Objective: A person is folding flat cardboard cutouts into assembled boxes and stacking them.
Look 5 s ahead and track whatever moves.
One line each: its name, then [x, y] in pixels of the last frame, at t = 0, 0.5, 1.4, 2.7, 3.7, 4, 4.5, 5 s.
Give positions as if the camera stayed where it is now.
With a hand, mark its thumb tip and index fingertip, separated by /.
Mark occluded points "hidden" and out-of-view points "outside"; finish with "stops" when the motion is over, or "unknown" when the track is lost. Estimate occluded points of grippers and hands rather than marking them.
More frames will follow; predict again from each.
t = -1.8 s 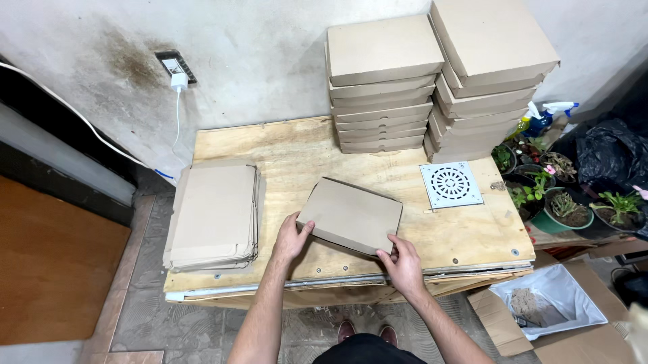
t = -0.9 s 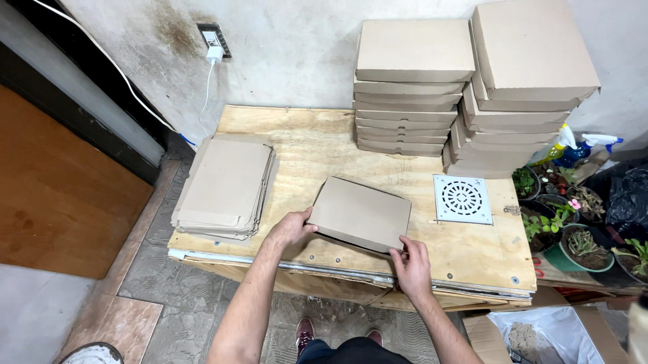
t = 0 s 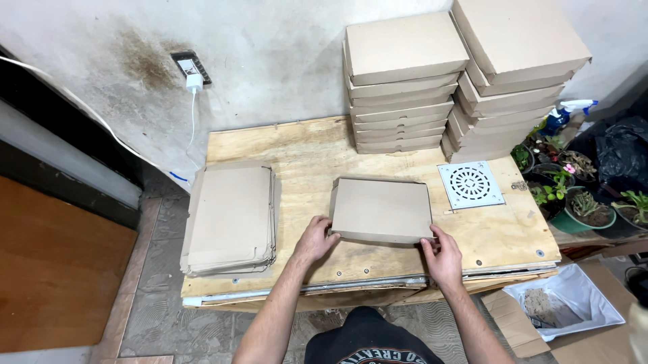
folded cardboard box half: [382, 209] [379, 205] [459, 201] [465, 200] [465, 200] [465, 200] [457, 197] [470, 194]
folded cardboard tray: [380, 214] [377, 207] [360, 213] [366, 263] [366, 267] [368, 238] stops
left hand: [338, 237]/[332, 225] [340, 222]/[332, 220] [303, 222]/[301, 211] [340, 215]/[343, 208] [334, 216]/[344, 212] [318, 215]/[324, 207] [397, 200]/[392, 186] [430, 195]/[425, 175]
right hand: [423, 239]/[432, 226] [424, 228]/[427, 221] [491, 243]/[497, 245] [362, 206]/[356, 200] [357, 210]/[352, 199] [426, 194]/[425, 187] [493, 229]/[508, 228] [502, 231]/[522, 218]

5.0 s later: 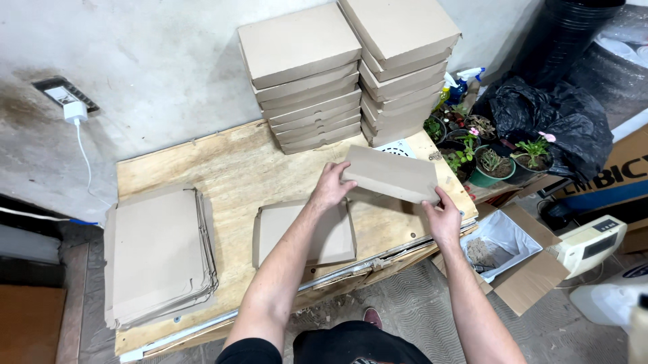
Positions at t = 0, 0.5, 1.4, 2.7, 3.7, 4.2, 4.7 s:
folded cardboard box half: [391, 174] [326, 169] [299, 219] [307, 223] [311, 221] [312, 217] [311, 211]
folded cardboard tray: [309, 234] [309, 234] [309, 234] [310, 225] [313, 223] [315, 218] [313, 213]
left hand: [356, 183]/[348, 164] [296, 190]/[278, 171] [266, 226]/[249, 212] [277, 248]/[262, 231] [273, 243]/[260, 231] [273, 242]/[261, 231] [309, 241]/[303, 221]
right hand: [423, 203]/[438, 187] [367, 183]/[379, 171] [338, 208]/[343, 202] [350, 251]/[351, 232] [356, 247]/[360, 237] [356, 249]/[357, 243] [357, 240]/[359, 233]

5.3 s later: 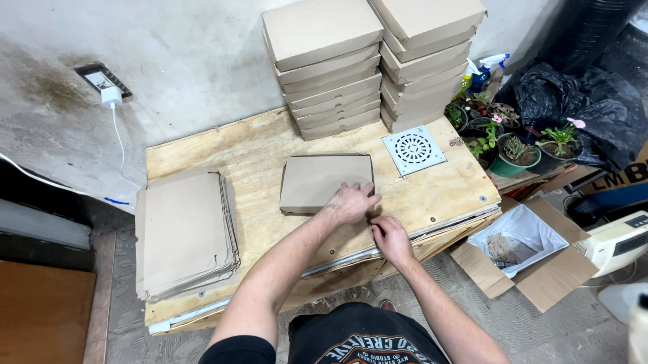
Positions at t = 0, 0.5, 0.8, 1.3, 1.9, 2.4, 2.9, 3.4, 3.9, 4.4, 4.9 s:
left hand: [361, 209]/[380, 197] [361, 211]/[375, 197] [363, 197]/[376, 198] [369, 200]/[375, 199] [364, 203]/[371, 196] [338, 196]/[339, 185] [293, 212]/[287, 202] [296, 215]/[293, 202] [298, 206]/[290, 197] [298, 206]/[294, 199] [302, 210]/[290, 199]
right hand: [373, 225]/[370, 222] [369, 213]/[372, 203] [371, 211]/[371, 205] [372, 215]/[370, 209] [373, 217]/[365, 208] [376, 211]/[375, 204] [354, 198]/[364, 184] [355, 198]/[363, 182] [356, 196]/[364, 183] [357, 198]/[364, 181] [362, 200]/[366, 183]

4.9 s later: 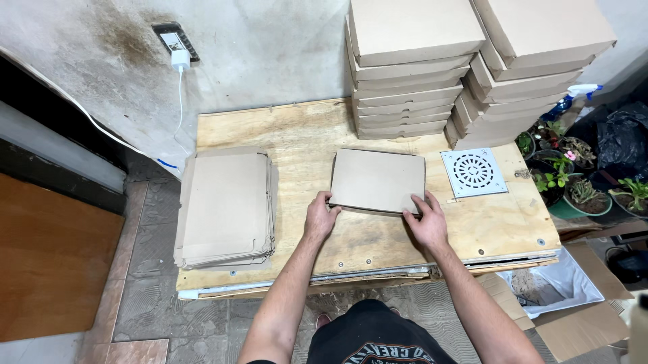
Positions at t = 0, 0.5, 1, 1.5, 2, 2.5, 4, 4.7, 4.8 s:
folded cardboard box half: [378, 181] [375, 183] [380, 184] [364, 200] [312, 205] [267, 190] [405, 68] [406, 14] [406, 14]
folded cardboard tray: [377, 184] [375, 185] [380, 184] [364, 200] [312, 205] [267, 190] [405, 68] [406, 14] [406, 14]
left hand: [341, 209]/[331, 195] [341, 205]/[322, 190] [317, 183]/[320, 173] [322, 187]/[312, 176] [241, 207]/[240, 198] [219, 230]/[212, 226] [316, 160]/[327, 163] [289, 195]/[294, 195] [289, 197]/[295, 197]
right hand: [405, 212]/[413, 195] [419, 213]/[430, 195] [435, 191]/[429, 183] [403, 188]/[406, 186] [358, 196]/[367, 183] [289, 222]/[302, 200] [432, 102]/[432, 108] [422, 48]/[425, 39] [422, 59]/[426, 45]

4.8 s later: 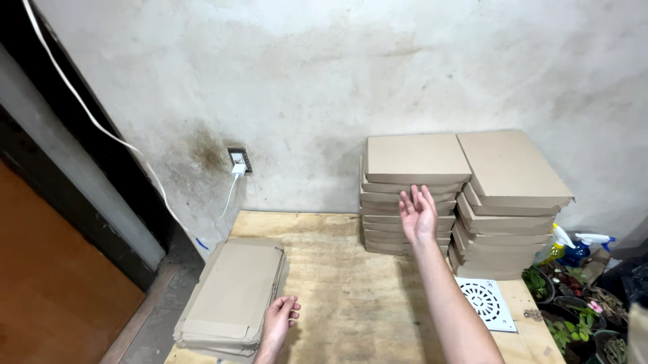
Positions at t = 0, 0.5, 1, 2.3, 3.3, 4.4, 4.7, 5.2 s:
pile of flat cardboard cutouts: [234, 295] [234, 295] [246, 296] [241, 304] [217, 326] stops
stack of assembled cardboard boxes: [407, 196] [407, 196] [407, 196] [407, 196] [407, 196] [407, 196] [407, 196] [429, 155]
left hand: [292, 298]/[298, 299] [253, 317]/[250, 310] [227, 311]/[199, 304] [213, 311]/[196, 325] [241, 320]/[225, 307] [359, 323]/[356, 304] [355, 323]/[352, 304] [354, 323]/[352, 305]
right hand: [418, 196]/[424, 186] [358, 302]/[355, 303] [288, 332]/[292, 328] [255, 312]/[275, 326] [272, 341]/[281, 350] [462, 248]/[464, 250] [456, 242]/[452, 241] [440, 234]/[447, 240]

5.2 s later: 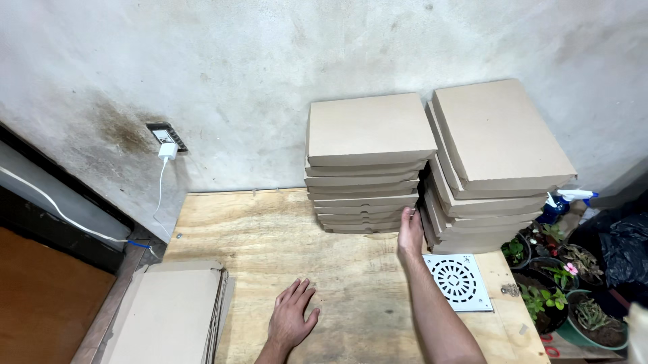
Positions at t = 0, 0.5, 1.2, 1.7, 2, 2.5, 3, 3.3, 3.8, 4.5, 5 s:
pile of flat cardboard cutouts: [167, 316] [167, 316] [167, 316] [167, 316] [167, 316] [167, 316] [167, 316] [167, 316] [167, 316] [157, 342] [167, 336]
stack of assembled cardboard boxes: [366, 170] [362, 171] [315, 175] [286, 179] [277, 180] [234, 183] [213, 185] stops
left hand: [317, 309]/[315, 290] [318, 308]/[315, 289] [319, 309]/[316, 290] [317, 310]/[314, 289] [315, 311]/[312, 290] [312, 313]/[309, 290] [311, 312]/[307, 289] [314, 313]/[311, 290] [262, 304]/[265, 303] [188, 337]/[183, 323] [191, 337]/[186, 324]
right hand: [409, 208]/[418, 209] [408, 205]/[415, 206] [359, 225]/[373, 214] [335, 225]/[346, 218] [321, 226]/[331, 204] [284, 228]/[295, 206] [273, 231]/[278, 219] [295, 251]/[297, 249] [286, 293]/[286, 291] [223, 314]/[229, 305] [223, 309]/[232, 297]

